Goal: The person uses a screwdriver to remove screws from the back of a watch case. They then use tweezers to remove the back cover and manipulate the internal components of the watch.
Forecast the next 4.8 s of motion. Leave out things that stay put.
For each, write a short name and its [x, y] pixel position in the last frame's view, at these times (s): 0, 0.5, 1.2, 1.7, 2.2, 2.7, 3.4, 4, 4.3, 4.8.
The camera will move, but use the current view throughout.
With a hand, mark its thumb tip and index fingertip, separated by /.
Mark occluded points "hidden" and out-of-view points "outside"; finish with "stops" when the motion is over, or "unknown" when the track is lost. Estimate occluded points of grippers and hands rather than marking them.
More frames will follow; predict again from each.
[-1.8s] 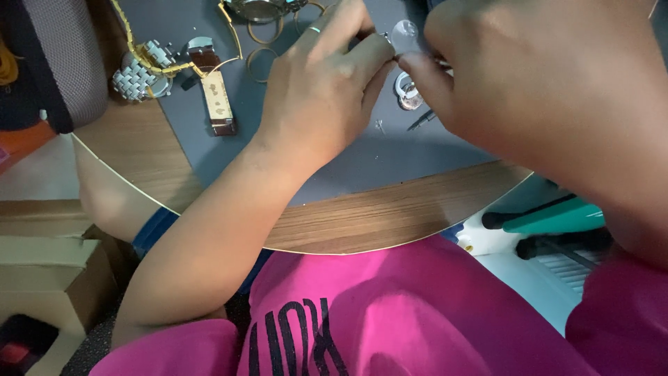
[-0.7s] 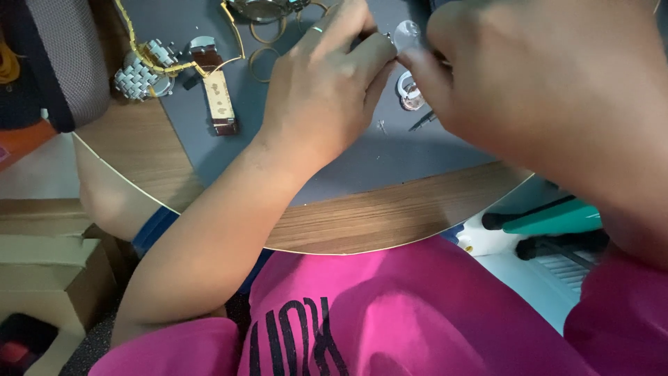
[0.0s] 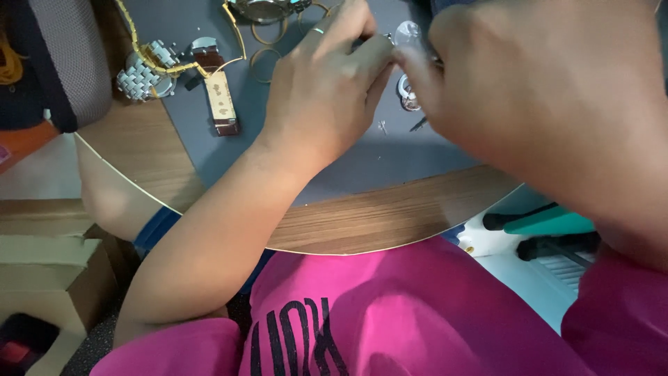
open watch case with gold inner ring: [388, 42] [389, 42] [388, 41] [386, 62] stops
left hand: [389, 56]/[376, 61] [390, 51]/[370, 65] [373, 60]/[365, 66] [387, 74]/[371, 62] [393, 73]/[392, 26] [391, 73]/[393, 29] [390, 71]/[391, 31] [386, 73]/[386, 35] [379, 75]/[389, 27] [385, 73]/[389, 26]
right hand: [414, 27]/[495, 74] [411, 36]/[497, 77] [399, 53]/[491, 77] [413, 38]/[500, 89] [418, 42]/[498, 81] [412, 39]/[503, 87] [411, 41]/[496, 80] [418, 50]/[492, 70] [391, 68]/[487, 82] [400, 61]/[497, 84]

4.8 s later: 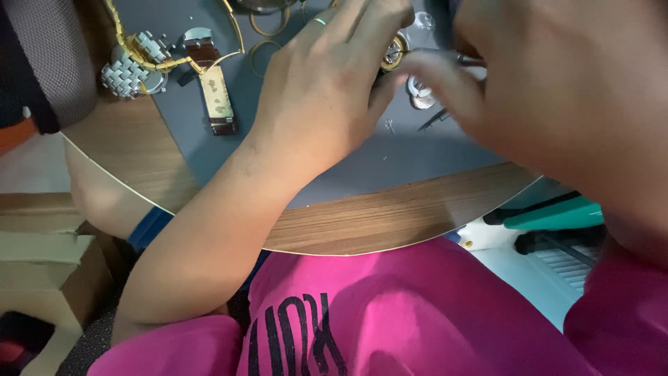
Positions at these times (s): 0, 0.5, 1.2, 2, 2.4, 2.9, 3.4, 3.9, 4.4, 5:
small silver screwdriver: [459, 60] [449, 57] [461, 57] [447, 58] [460, 59] [459, 57] [467, 62] [474, 69] [473, 72] [467, 67]
left hand: [393, 70]/[400, 20] [387, 72]/[397, 29] [394, 70]/[398, 24] [395, 73]/[394, 33] [398, 75]/[406, 15] [397, 91]/[403, 19] outside [372, 233]/[397, 244] [364, 223]/[399, 226] [431, 375]/outside
right hand: [409, 56]/[515, 84] [410, 61]/[505, 76] [431, 47]/[509, 71] [435, 67]/[498, 55] [431, 40]/[515, 76] [448, 46]/[507, 72] [467, 49]/[510, 69] [473, 64]/[518, 61] [479, 71]/[525, 73] [467, 67]/[509, 67]

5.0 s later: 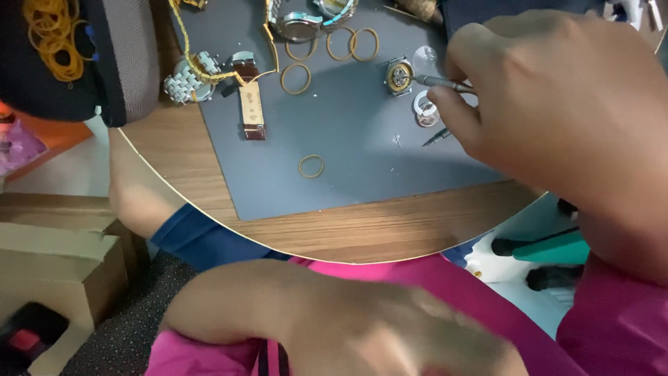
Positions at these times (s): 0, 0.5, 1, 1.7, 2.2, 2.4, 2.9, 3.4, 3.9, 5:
open watch case with gold inner ring: [399, 76] [399, 76] [394, 79] [393, 77] [393, 77] [393, 77] [394, 75] [393, 77] [391, 80] [386, 82]
small silver screwdriver: [449, 85] [445, 85] [442, 83] [440, 83] [440, 82] [441, 82] [440, 81] [436, 77] [511, 85] [469, 131]
left hand: [408, 325]/[478, 333] [395, 118]/[382, 35] [394, 99]/[386, 59] [391, 94]/[381, 63] [391, 95]/[381, 61] [393, 97]/[381, 63] [392, 95]/[378, 61] [391, 98]/[381, 61] [386, 97]/[386, 59] [395, 101]/[397, 58]
right hand: [448, 84]/[483, 85] [429, 81]/[491, 85] [412, 103]/[479, 84] [437, 83]/[467, 83] [434, 81]/[472, 80] [412, 107]/[469, 71] [423, 88]/[464, 72] [428, 75]/[477, 79] [522, 99]/[526, 96] [512, 62]/[521, 54]

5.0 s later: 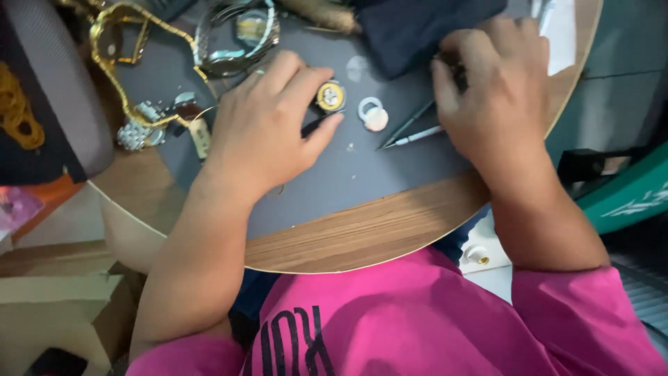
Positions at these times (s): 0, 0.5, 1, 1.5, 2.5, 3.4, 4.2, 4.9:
metal tweezers: hidden [463, 30] [473, 110] [446, 102] [377, 104] [361, 107] [360, 108] [365, 105]
left hand: [334, 115]/[325, 75] [330, 117]/[322, 78] [323, 113]/[319, 77] [313, 98]/[323, 74] [317, 94]/[320, 64] [317, 98]/[321, 69] stops
right hand: [442, 59]/[447, 50] [477, 39]/[498, 40] [557, 125]/[508, 131] [433, 115]/[445, 102] [376, 114]/[376, 80] [368, 108]/[367, 89] [369, 109]/[367, 90] [375, 103]/[371, 88]

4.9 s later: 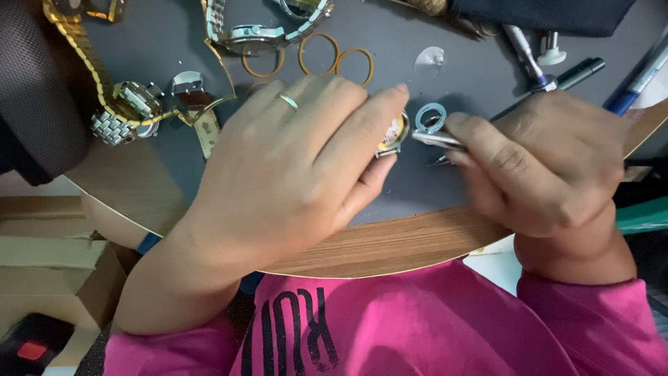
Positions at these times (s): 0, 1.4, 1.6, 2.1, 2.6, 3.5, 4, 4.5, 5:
open watch case with gold inner ring: [392, 133] [379, 117] [379, 109] [387, 139] [391, 176] [381, 198] [371, 203] [378, 196] [379, 188]
metal tweezers: [444, 141] [603, 60] [643, 97] [578, 19] [569, 72] [532, 112] [510, 158] [481, 173] [469, 161]
left hand: [381, 132]/[392, 98] [381, 134]/[377, 86] [374, 134]/[388, 80] [389, 156]/[403, 95] [394, 196]/[402, 134] [383, 226]/[394, 145] [374, 209]/[396, 166] [379, 207]/[413, 158] [376, 212]/[402, 142]
right hand: [460, 145]/[456, 118] [611, 89]/[587, 37] [657, 134]/[613, 59] [577, 75]/outside [577, 102]/[511, 38] [551, 130]/[509, 96] [529, 185]/[516, 135] [508, 187]/[489, 147] [500, 167]/[487, 139]

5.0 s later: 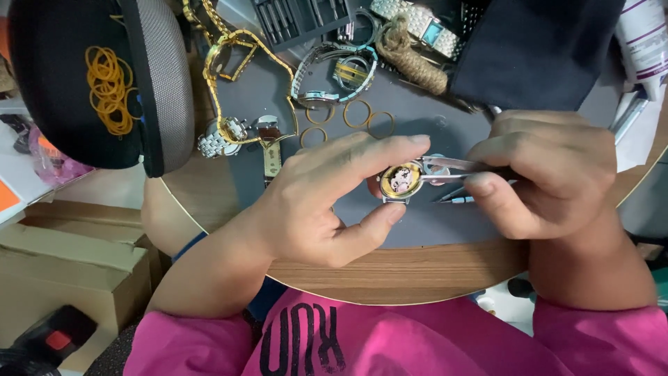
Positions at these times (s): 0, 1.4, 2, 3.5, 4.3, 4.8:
open watch case with gold inner ring: [401, 180] [393, 162] [392, 151] [408, 155] [388, 121] [401, 128]
small silver screwdriver: [457, 200] [457, 200] [457, 200] [459, 207] [503, 132] [433, 146]
metal tweezers: [457, 169] [444, 173] [436, 168] [511, 160] stops
left hand: [397, 200]/[416, 149] [401, 162]/[399, 140] [393, 167]/[389, 137] [405, 173]/[420, 141] [396, 148]/[401, 98] [404, 154]/[411, 100]
right hand: [475, 172]/[473, 163] [463, 196]/[467, 164] [465, 180]/[451, 174] [474, 208]/[473, 203] [509, 138]/[497, 119] [471, 152]/[450, 144]

